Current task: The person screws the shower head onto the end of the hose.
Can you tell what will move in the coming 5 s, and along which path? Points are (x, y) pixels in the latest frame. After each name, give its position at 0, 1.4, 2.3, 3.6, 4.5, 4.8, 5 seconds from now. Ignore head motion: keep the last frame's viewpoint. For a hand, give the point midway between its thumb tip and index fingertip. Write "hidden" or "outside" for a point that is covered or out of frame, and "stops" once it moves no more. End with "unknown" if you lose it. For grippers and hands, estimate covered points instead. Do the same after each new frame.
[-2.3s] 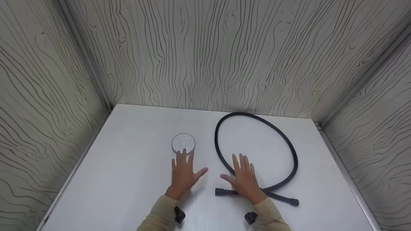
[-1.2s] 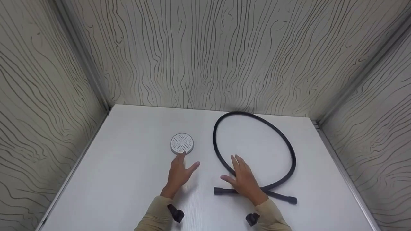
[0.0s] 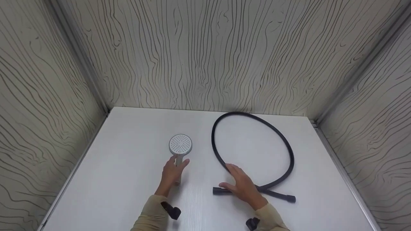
left hand: (187, 163) (184, 167) (185, 171) (185, 173) (189, 172) stops
right hand: (228, 180) (222, 191) (222, 197) (222, 198) (223, 197) stops

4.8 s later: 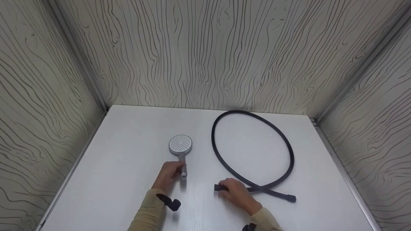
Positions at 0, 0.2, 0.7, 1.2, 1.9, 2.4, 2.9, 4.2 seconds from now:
chrome shower head: (181, 150) (181, 149) (182, 145) (182, 144) (184, 141) (183, 142) (184, 142) (189, 147)
left hand: (189, 170) (189, 170) (192, 167) (193, 166) (197, 164) (197, 165) (198, 166) (202, 174)
right hand: (223, 194) (223, 194) (223, 191) (224, 188) (223, 185) (225, 181) stops

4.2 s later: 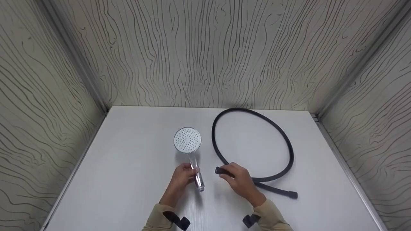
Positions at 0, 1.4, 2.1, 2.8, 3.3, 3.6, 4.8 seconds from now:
chrome shower head: (189, 146) (200, 156) (203, 156) (199, 149) (178, 144) (173, 142) (168, 154)
left hand: (202, 173) (208, 186) (208, 186) (209, 179) (200, 166) (197, 162) (195, 169)
right hand: (224, 178) (224, 177) (225, 173) (222, 173) (220, 177) (218, 179) (215, 184)

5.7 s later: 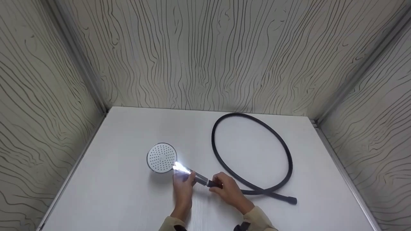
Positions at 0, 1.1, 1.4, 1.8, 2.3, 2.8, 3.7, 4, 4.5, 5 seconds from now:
right hand: (215, 191) (213, 191) (215, 191) (213, 192) (215, 190) (217, 192) (217, 198) (217, 188) (217, 186) (218, 182)

